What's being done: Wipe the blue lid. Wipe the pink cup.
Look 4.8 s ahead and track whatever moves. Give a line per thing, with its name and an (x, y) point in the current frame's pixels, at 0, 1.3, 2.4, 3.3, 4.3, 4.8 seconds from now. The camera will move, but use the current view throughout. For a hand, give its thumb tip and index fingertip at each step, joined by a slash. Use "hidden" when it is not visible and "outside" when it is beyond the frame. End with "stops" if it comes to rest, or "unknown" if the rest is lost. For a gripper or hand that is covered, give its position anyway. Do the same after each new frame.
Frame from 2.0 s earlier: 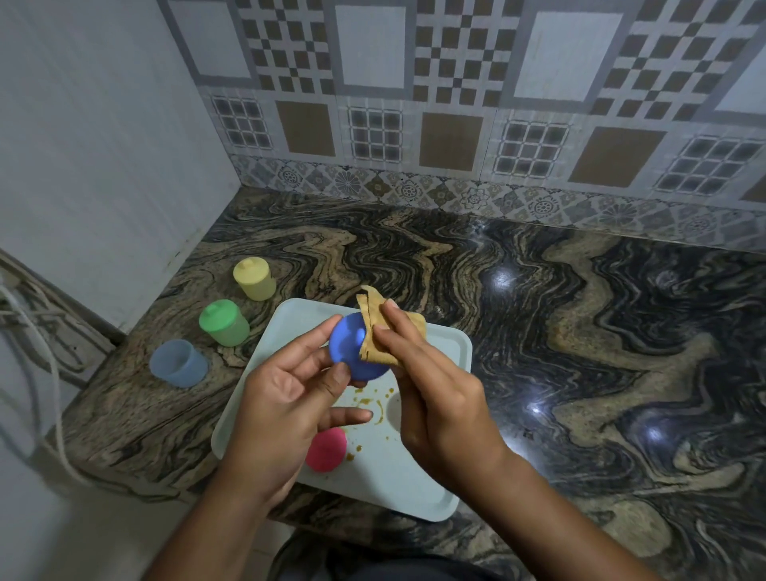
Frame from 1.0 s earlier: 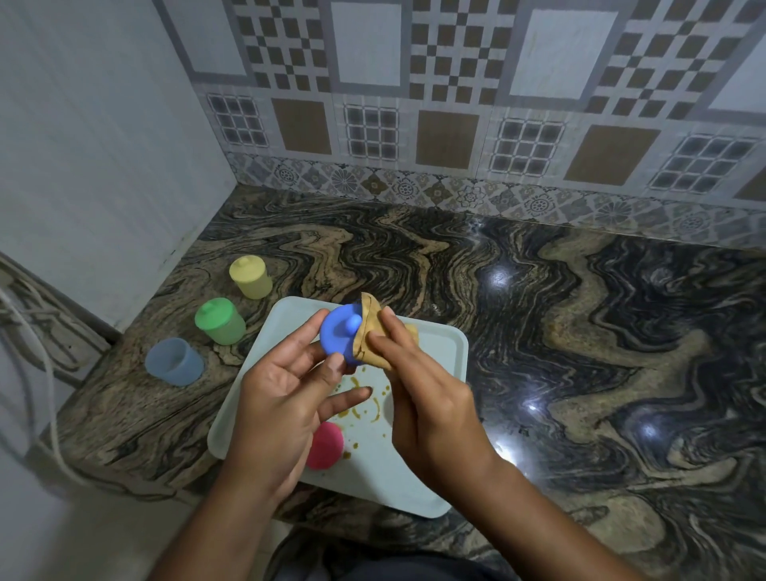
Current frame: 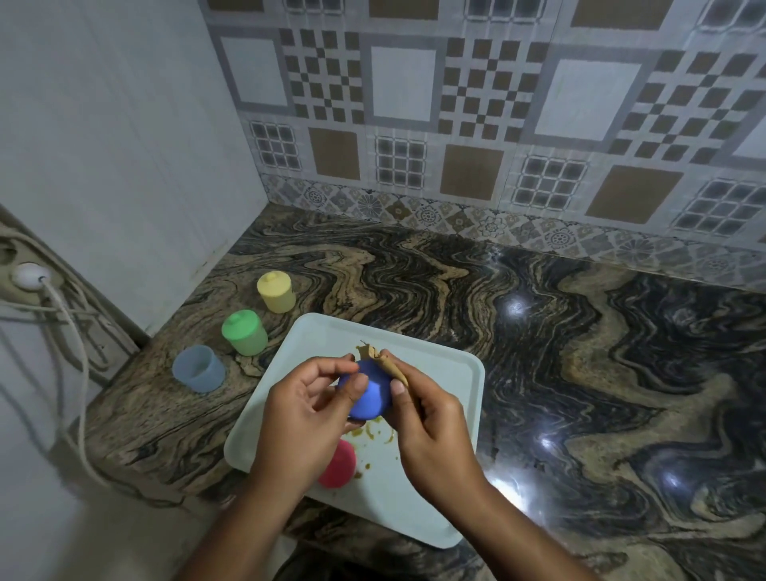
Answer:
blue plastic lid: (365, 389) (167, 361) (193, 361) stops
translucent pink cup: hidden (431, 425) (431, 425) (431, 425) (415, 363) (391, 359)
folded yellow cloth: (382, 362) (205, 354) (211, 351) (430, 360) (443, 334) (420, 315)
left hand: (363, 382)/(359, 373) (170, 361)/(165, 358) (198, 362)/(189, 342) (396, 396)/(393, 378) (428, 400)/(388, 318) (409, 404)/(358, 319)
right hand: (393, 379)/(379, 351) (227, 369)/(207, 346) (227, 362)/(209, 340) (448, 377)/(434, 339) (455, 350)/(437, 321) (429, 335)/(415, 293)

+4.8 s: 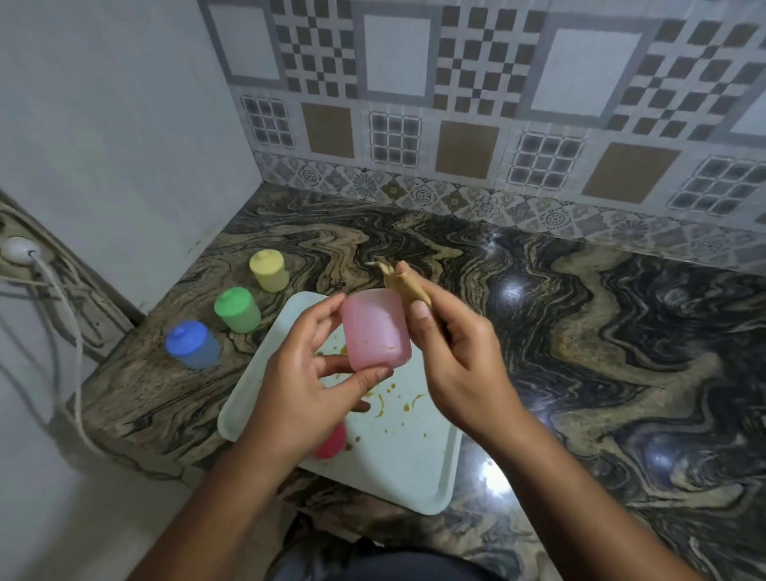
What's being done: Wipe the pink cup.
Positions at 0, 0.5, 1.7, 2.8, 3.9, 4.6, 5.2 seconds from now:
translucent pink cup: (376, 329) (364, 327) (348, 307) (341, 310) (355, 299) (338, 272) (340, 274)
folded yellow cloth: (405, 286) (378, 301) (366, 291) (354, 273) (365, 263) (402, 325) (360, 251)
left hand: (391, 372)/(345, 291) (379, 367)/(347, 295) (358, 351)/(319, 277) (354, 350)/(328, 278) (361, 342)/(325, 271) (349, 322)/(312, 240) (351, 320)/(310, 238)
right hand: (413, 305)/(400, 264) (397, 339)/(383, 301) (382, 333)/(369, 293) (367, 317)/(354, 279) (382, 291)/(366, 255) (424, 336)/(403, 306) (384, 300)/(369, 256)

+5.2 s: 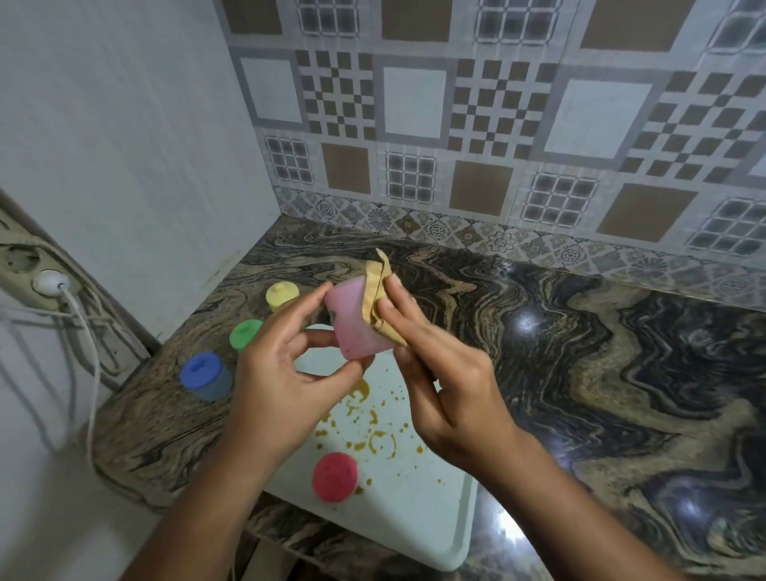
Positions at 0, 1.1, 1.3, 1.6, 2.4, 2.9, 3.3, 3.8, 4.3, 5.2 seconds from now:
translucent pink cup: (358, 319) (373, 325) (352, 315) (340, 299) (357, 330) (331, 313) (334, 309) (333, 321) (333, 301) (333, 312)
folded yellow cloth: (378, 296) (389, 284) (377, 306) (366, 377) (366, 278) (368, 339) (416, 324) (356, 284) (372, 366) (360, 310)
left hand: (368, 366)/(330, 283) (383, 372)/(345, 283) (367, 365)/(325, 283) (346, 350)/(302, 272) (364, 379)/(332, 289) (355, 355)/(306, 277) (340, 360)/(300, 272) (351, 368)/(322, 288) (337, 354)/(302, 279) (348, 368)/(312, 286)
right hand: (401, 345)/(387, 302) (410, 326)/(399, 281) (402, 353)/(388, 309) (394, 401)/(376, 362) (384, 324)/(375, 276) (386, 393)/(369, 350) (434, 343)/(420, 304) (372, 339)/(356, 294) (393, 396)/(374, 361) (383, 357)/(368, 316)

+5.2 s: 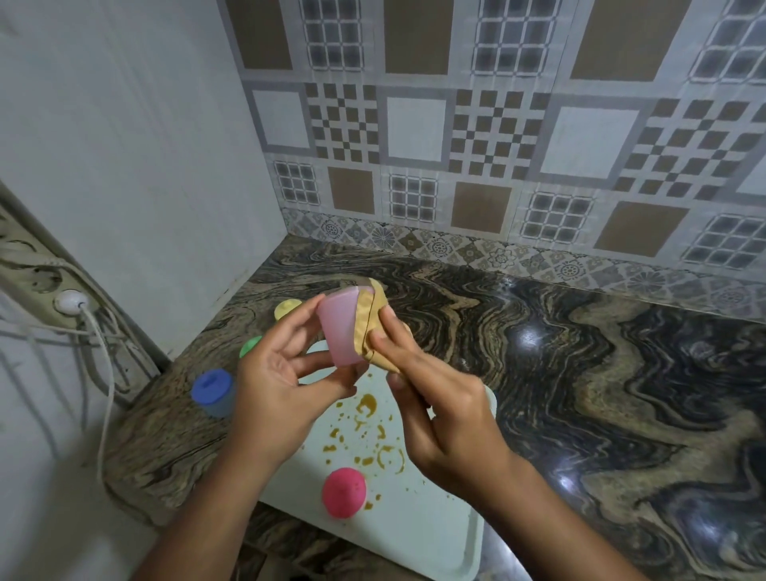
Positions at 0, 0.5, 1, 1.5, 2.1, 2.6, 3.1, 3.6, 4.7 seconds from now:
translucent pink cup: (346, 326) (352, 327) (368, 337) (350, 320) (374, 332) (356, 321) (380, 335) (353, 324) (351, 328)
folded yellow cloth: (372, 323) (409, 377) (383, 302) (384, 381) (394, 296) (381, 388) (434, 313) (385, 334) (377, 330)
left hand: (361, 379)/(326, 301) (366, 373)/(328, 303) (380, 378)/(344, 303) (362, 364)/(320, 292) (382, 376)/(342, 297) (367, 366)/(326, 295) (384, 381)/(345, 298) (368, 364)/(327, 302) (371, 369)/(324, 292)
right hand: (394, 368)/(380, 329) (431, 395)/(410, 368) (404, 340)/(387, 303) (407, 409)/(387, 378) (416, 335)/(402, 291) (404, 418)/(386, 383) (454, 321)/(443, 288) (406, 374)/(389, 338) (401, 374)/(386, 333)

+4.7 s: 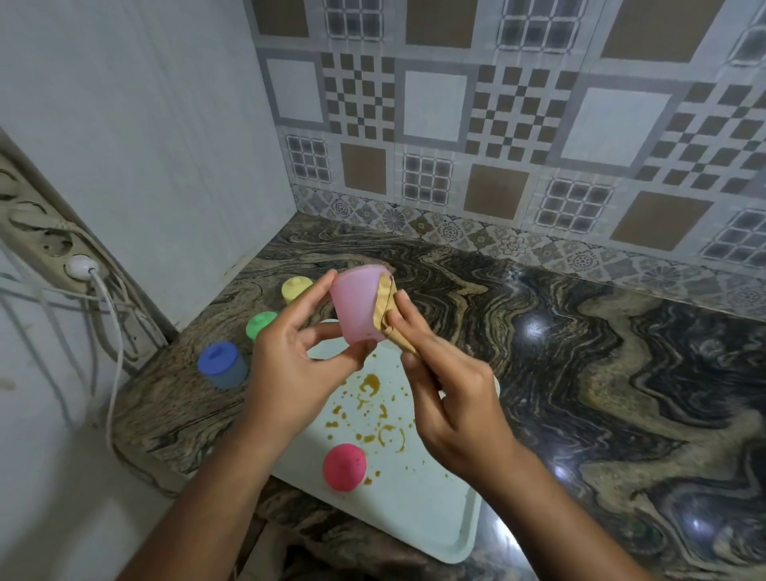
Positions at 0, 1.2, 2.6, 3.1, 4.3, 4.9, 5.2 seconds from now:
translucent pink cup: (360, 304) (368, 296) (369, 292) (383, 301) (370, 305) (369, 324) (387, 333)
folded yellow cloth: (387, 308) (402, 324) (415, 350) (400, 269) (389, 266) (408, 361) (417, 364)
left hand: (379, 346)/(335, 267) (380, 339)/(339, 257) (381, 339)/(341, 262) (391, 342)/(350, 262) (388, 343)/(353, 259) (375, 359)/(352, 292) (369, 328)/(374, 309)
right hand: (409, 353)/(395, 311) (420, 359)/(405, 320) (430, 366)/(416, 331) (424, 314)/(408, 266) (406, 320)/(386, 281) (432, 350)/(410, 332) (437, 350)/(421, 330)

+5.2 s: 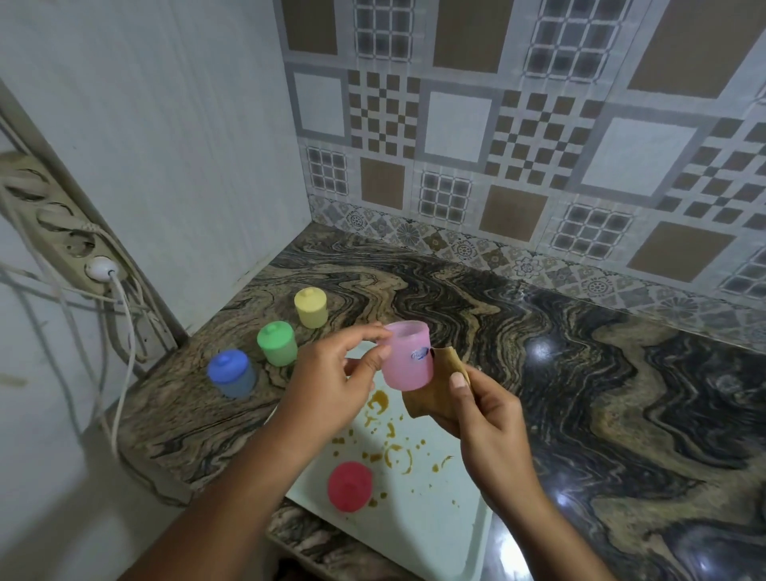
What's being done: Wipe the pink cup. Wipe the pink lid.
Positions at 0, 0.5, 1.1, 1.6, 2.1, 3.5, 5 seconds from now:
translucent pink cup: (406, 355) (368, 288) (360, 298) (354, 308) stops
pink plastic lid: (349, 486) (349, 486) (349, 486) (349, 486) (352, 487) (383, 426) (384, 417)
folded yellow cloth: (433, 387) (398, 293) (387, 289) (390, 319) (386, 467) (399, 397) (409, 406)
left hand: (387, 348)/(394, 329) (361, 291)/(364, 286) (359, 302)/(357, 303) (353, 318)/(350, 309) (350, 503)/(352, 481) (374, 443)/(374, 398) (385, 433)/(361, 394)
right hand: (455, 375)/(439, 352) (408, 279)/(396, 279) (395, 285)/(394, 299) (402, 307)/(383, 311) (399, 484)/(386, 452) (424, 425)/(409, 393) (426, 436)/(410, 399)

